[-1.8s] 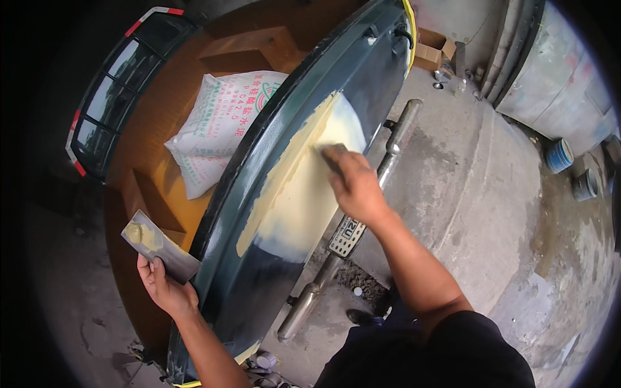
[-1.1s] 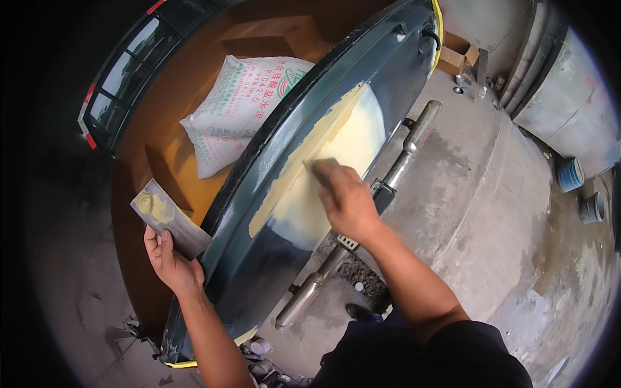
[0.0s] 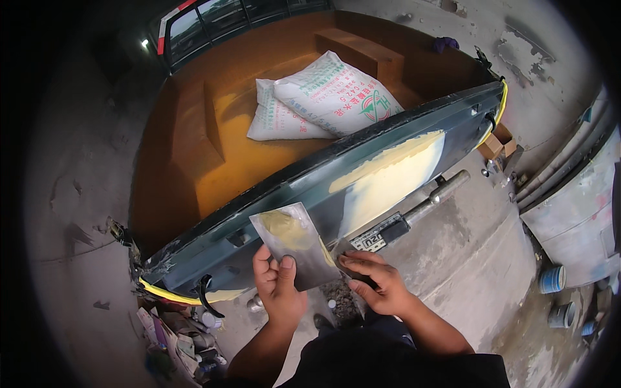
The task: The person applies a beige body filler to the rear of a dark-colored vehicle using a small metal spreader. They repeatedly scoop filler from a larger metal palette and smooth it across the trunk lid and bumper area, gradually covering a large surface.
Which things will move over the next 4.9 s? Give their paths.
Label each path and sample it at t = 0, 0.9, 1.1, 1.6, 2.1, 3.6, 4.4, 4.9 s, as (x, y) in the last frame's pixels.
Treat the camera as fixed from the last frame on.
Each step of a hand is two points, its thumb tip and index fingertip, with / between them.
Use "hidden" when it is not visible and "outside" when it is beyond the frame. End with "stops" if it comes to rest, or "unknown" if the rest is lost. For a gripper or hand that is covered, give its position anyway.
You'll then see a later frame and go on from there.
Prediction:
metal palette with beige filler: (295, 245) (219, 310) (226, 318) (228, 316) (228, 315) (235, 313) stops
small metal spreader: (351, 262) (279, 252) (264, 253) (250, 246) (250, 246) (267, 238) (260, 245) (257, 241)
left hand: (286, 259)/(273, 238) (218, 323)/(207, 310) (224, 329)/(215, 317) (224, 327)/(217, 314) (224, 325)/(216, 312) (229, 325)/(224, 312) stops
right hand: (352, 282)/(346, 260) (289, 275)/(266, 254) (275, 278)/(253, 258) (259, 273)/(241, 248) (257, 274)/(240, 247) (277, 263)/(260, 242) (265, 268)/(251, 246) (258, 269)/(242, 247)

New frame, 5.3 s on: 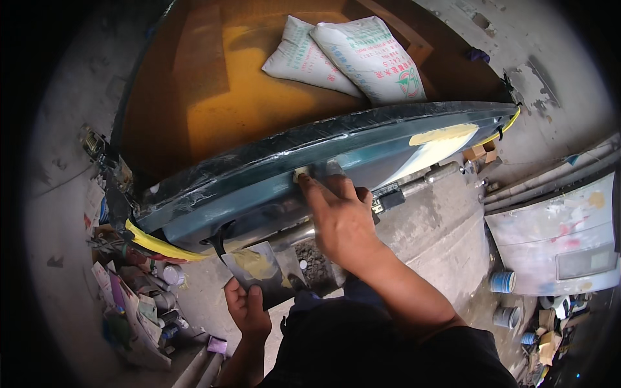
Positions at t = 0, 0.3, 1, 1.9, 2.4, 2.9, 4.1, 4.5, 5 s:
metal palette with beige filler: (258, 274) (259, 278) (262, 292) (208, 278) (211, 281) (204, 276) (211, 275) (217, 275) (281, 257)
small metal spreader: (328, 175) (333, 196) (358, 222) (331, 180) (309, 181) (324, 180) (334, 184) (338, 184) (328, 302)
right hand: (328, 220)/(308, 175) (336, 233)/(320, 192) (352, 248)/(351, 219) (318, 207)/(348, 171) (298, 219)/(326, 181) (300, 198)/(331, 167) (322, 212)/(337, 172) (322, 212)/(340, 176) (324, 317)/(342, 285)

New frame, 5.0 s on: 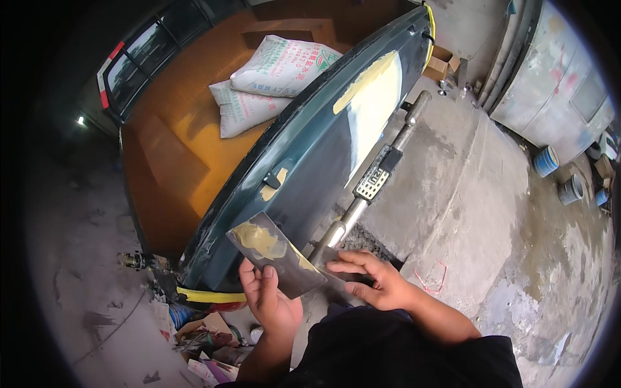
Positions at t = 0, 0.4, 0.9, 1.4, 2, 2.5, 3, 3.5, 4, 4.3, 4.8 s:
metal palette with beige filler: (276, 254) (371, 235) (393, 193) (414, 221) (405, 245) (405, 253) (392, 220) (336, 195) (331, 218) (316, 220) (294, 215)
small metal spreader: (340, 272) (428, 264) (452, 237) (444, 220) (453, 234) (449, 221) (426, 203) (434, 180) (390, 130) (370, 118) (353, 116)
left hand: (268, 270)/(256, 247) (359, 245)/(361, 219) (385, 206)/(377, 179) (412, 224)/(414, 198) (392, 241)/(403, 222) (392, 250)/(396, 227) (387, 235)/(382, 213) (329, 208)/(322, 194) (328, 225)/(322, 219) (313, 225)/(308, 225) (296, 223)/(283, 217)
right hand: (347, 286)/(340, 251) (438, 258)/(426, 219) (458, 234)/(463, 199) (454, 221)/(468, 185) (460, 259)/(464, 211) (460, 246)/(446, 213) (430, 235)/(420, 216) (432, 194)/(425, 159) (403, 148)/(385, 126) (385, 136)/(367, 117) (366, 129)/(352, 113)

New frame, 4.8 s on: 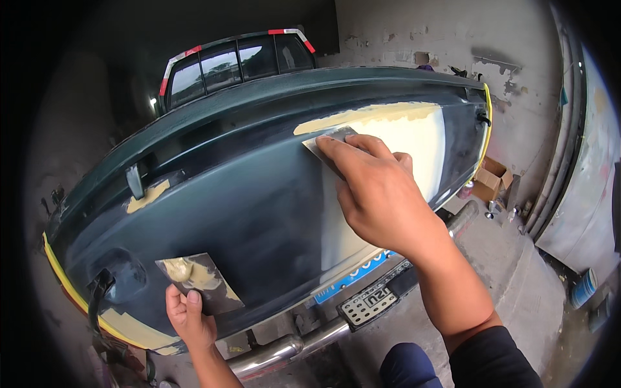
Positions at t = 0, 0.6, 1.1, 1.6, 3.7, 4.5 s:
small metal spreader: (330, 148) (318, 150) (320, 188) (324, 237) (331, 235) (322, 214)
right hand: (352, 183)/(328, 139) (338, 179)/(318, 143) (334, 218)/(318, 182) (330, 263)/(317, 235) (340, 269)/(320, 244) (336, 248)/(314, 218)

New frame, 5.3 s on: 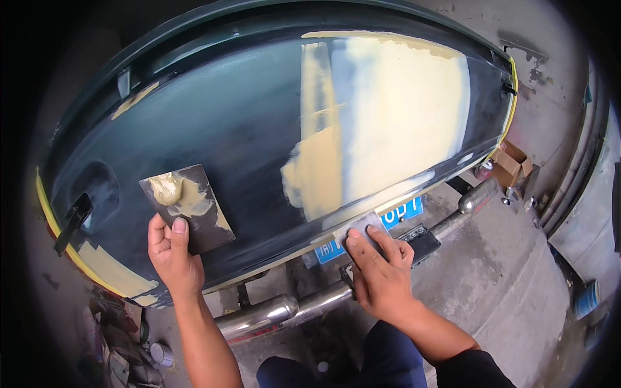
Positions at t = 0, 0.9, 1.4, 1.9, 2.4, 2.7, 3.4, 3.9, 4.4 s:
metal palette with beige filler: (187, 210) (228, 217) (208, 203) (208, 203) (209, 204) (207, 207) (205, 214) (198, 207) (199, 210)
small metal spreader: (361, 235) (385, 198) (359, 59) (349, 63) (354, 61) (342, 64) (353, 120) (357, 170) (359, 207)
left hand: (182, 224)/(177, 206) (221, 248)/(214, 223) (195, 223)/(190, 201) (197, 224)/(192, 202) (197, 225)/(192, 203) (196, 228)/(189, 206) (194, 234)/(187, 212) (186, 233)/(178, 208) (188, 234)/(180, 210)
right hand: (362, 266)/(351, 237) (384, 233)/(375, 194) (382, 81)/(359, 48) (370, 87)/(346, 55) (373, 81)/(349, 52) (362, 90)/(341, 56) (370, 161)/(346, 118) (368, 203)/(347, 171) (363, 235)/(346, 213)

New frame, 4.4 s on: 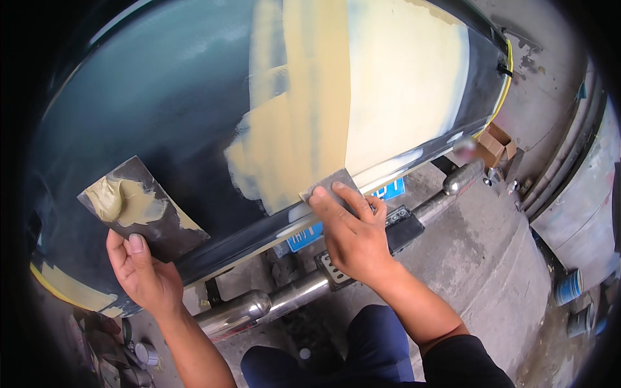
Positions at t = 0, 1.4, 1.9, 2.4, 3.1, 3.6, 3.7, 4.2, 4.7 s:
metal palette with beige filler: (143, 210) (146, 204) (145, 209) (140, 203) (148, 199) (157, 198) stops
small metal spreader: (332, 193) outside (306, 53) (321, 194) (403, 107) (353, 1) (313, 1) (319, 5) (378, 3)
left hand: (132, 241)/(123, 212) (134, 228)/(129, 200) (132, 234)/(125, 202) (125, 235)/(117, 200) (134, 225)/(128, 195) (141, 221)/(138, 195) stops
right hand: (338, 226)/(315, 201) (370, 22)/outside (323, 107)/(298, 44) (323, 230)/(303, 198) (393, 133)/(401, 85) (368, 17)/outside (332, 21)/outside (336, 32)/outside (387, 19)/outside

